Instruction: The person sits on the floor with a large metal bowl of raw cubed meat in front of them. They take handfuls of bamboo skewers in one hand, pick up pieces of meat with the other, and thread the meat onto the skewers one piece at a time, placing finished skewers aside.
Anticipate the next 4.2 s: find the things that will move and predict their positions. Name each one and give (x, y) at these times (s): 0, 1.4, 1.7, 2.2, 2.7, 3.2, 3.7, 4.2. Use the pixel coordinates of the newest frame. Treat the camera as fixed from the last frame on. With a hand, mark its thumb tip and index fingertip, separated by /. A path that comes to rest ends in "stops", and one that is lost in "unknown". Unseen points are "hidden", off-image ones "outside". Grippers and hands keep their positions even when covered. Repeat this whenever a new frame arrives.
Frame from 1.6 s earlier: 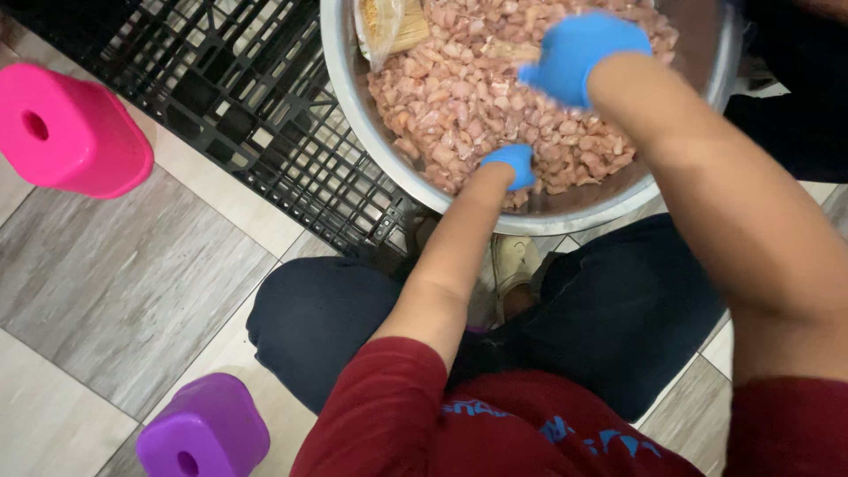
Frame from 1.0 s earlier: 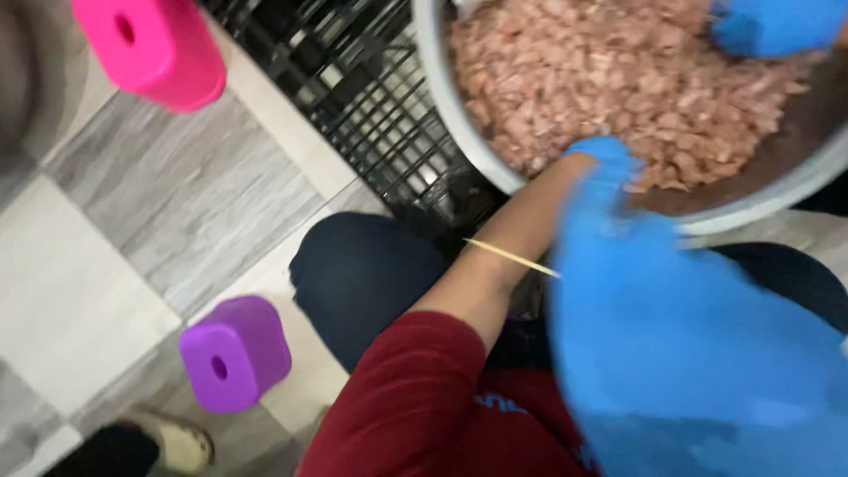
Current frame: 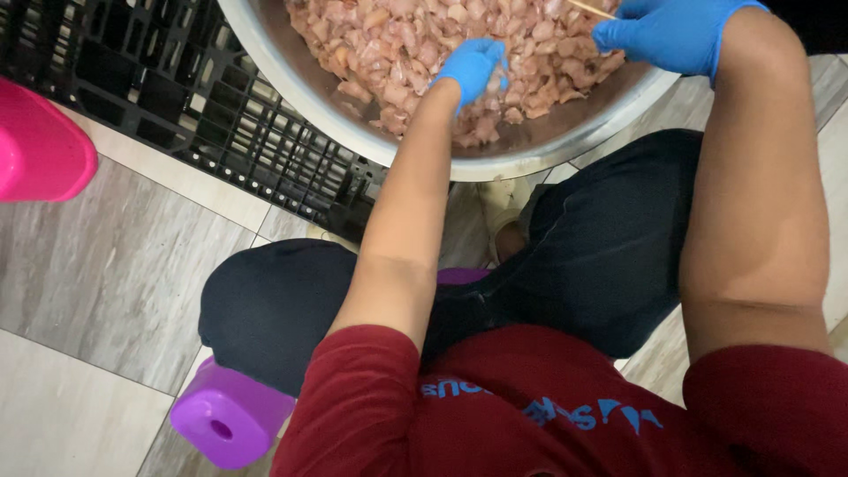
single bamboo skewer: (591, 9) outside outside outside outside outside outside outside
left hand: (519, 31)/(521, 54) outside outside outside outside outside outside outside
right hand: (606, 38)/(620, 27) (538, 3)/(525, 9) outside/(525, 4) outside outside outside outside (565, 9)/(555, 15)

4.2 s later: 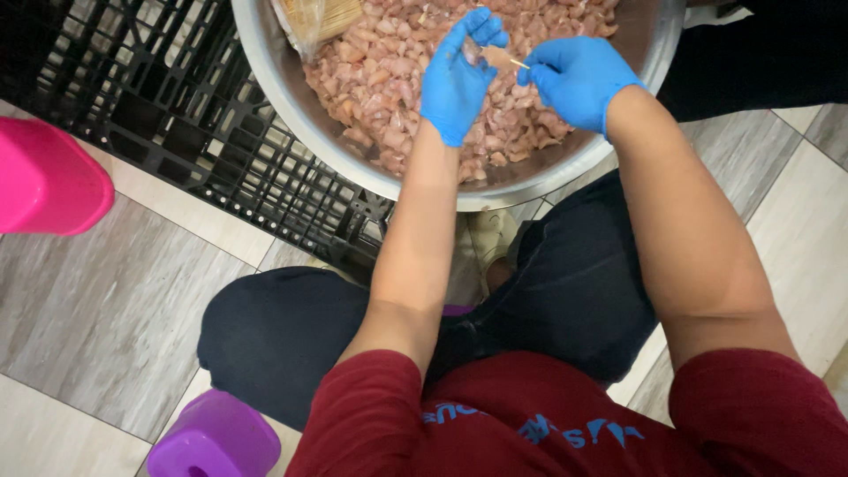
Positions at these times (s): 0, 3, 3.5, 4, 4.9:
single bamboo skewer: (506, 60) hidden (497, 62) (515, 48) (530, 56)
raw meat piece: (498, 58) hidden (493, 61) (502, 58) (519, 52)
left hand: (464, 16)/outside (510, 93)/(512, 93) (432, 14)/outside unknown

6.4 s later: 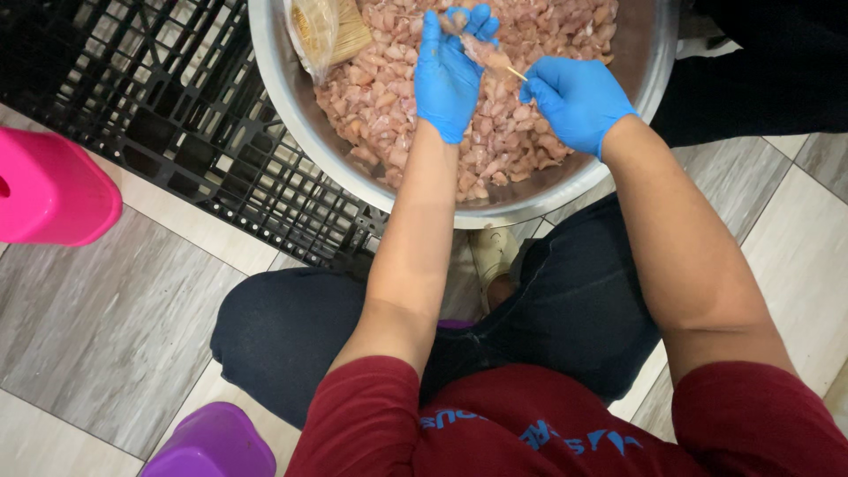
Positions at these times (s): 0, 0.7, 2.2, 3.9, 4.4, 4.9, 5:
single bamboo skewer: (500, 62) (492, 52) (479, 65) hidden hidden hidden hidden
raw meat piece: (497, 61) (497, 55) (475, 60) hidden hidden hidden hidden
raw meat piece: (477, 49) (475, 42) (460, 45) hidden hidden hidden hidden
left hand: (422, 14)/(462, 10) (437, 22)/outside (432, 13)/outside (499, 185)/(508, 166) unknown
right hand: (531, 88)/(528, 94) (530, 84)/(528, 94) (505, 94)/(505, 99) unknown

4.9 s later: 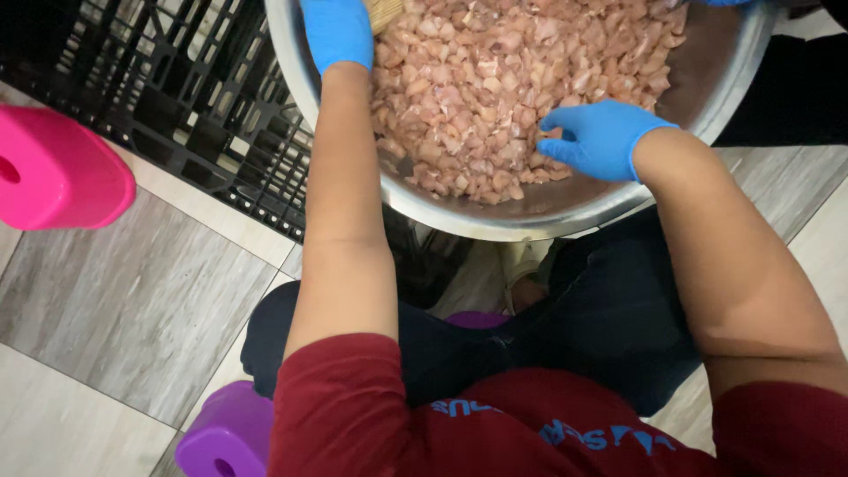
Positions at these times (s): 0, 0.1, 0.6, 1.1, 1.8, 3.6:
bunch of bamboo skewers: hidden hidden (319, 8) (321, 21) (528, 25) (553, 28)
right hand: (545, 148)/(549, 124) (546, 150)/(548, 127) (531, 153)/(532, 134) (498, 121)/(504, 60) (531, 74)/(528, 75) (557, 67)/(569, 62)

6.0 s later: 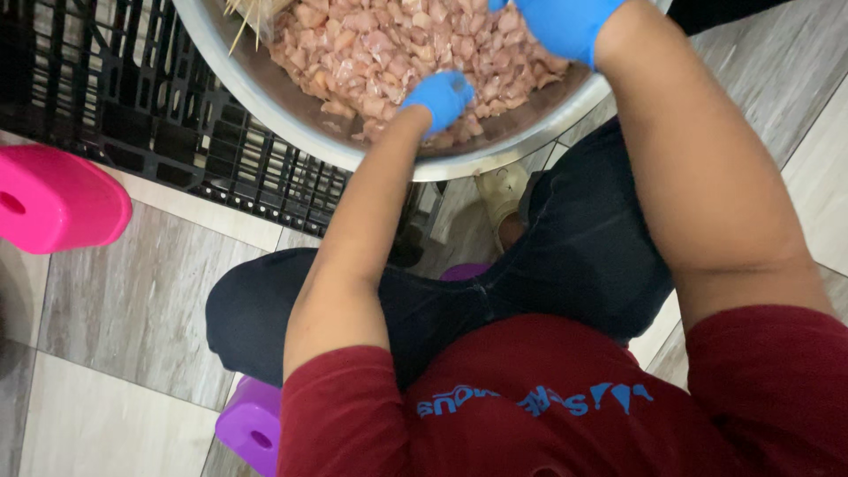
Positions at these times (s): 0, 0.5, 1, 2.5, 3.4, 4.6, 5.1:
left hand: (478, 89)/(474, 95) outside outside outside outside (500, 117)/(511, 104) (482, 16)/(482, 18)
right hand: outside/(521, 6) outside (483, 2)/outside (466, 4)/outside outside unknown

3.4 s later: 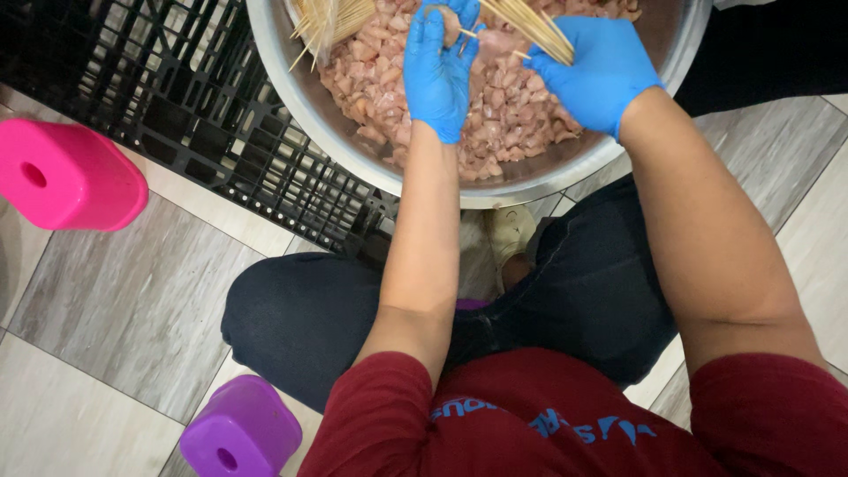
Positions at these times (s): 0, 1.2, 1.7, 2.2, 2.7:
bunch of bamboo skewers: (533, 27) hidden hidden (587, 43) (566, 25)
single bamboo skewer: (496, 44) hidden hidden (533, 48) (518, 36)
raw meat piece: (498, 44) hidden hidden (527, 46) (518, 36)
raw meat piece: hidden hidden hidden (475, 86) (472, 55)
left hand: (435, 15)/outside (516, 167)/(526, 158) (513, 78)/(512, 80) (460, 33)/(489, 27) (466, 14)/(477, 13)

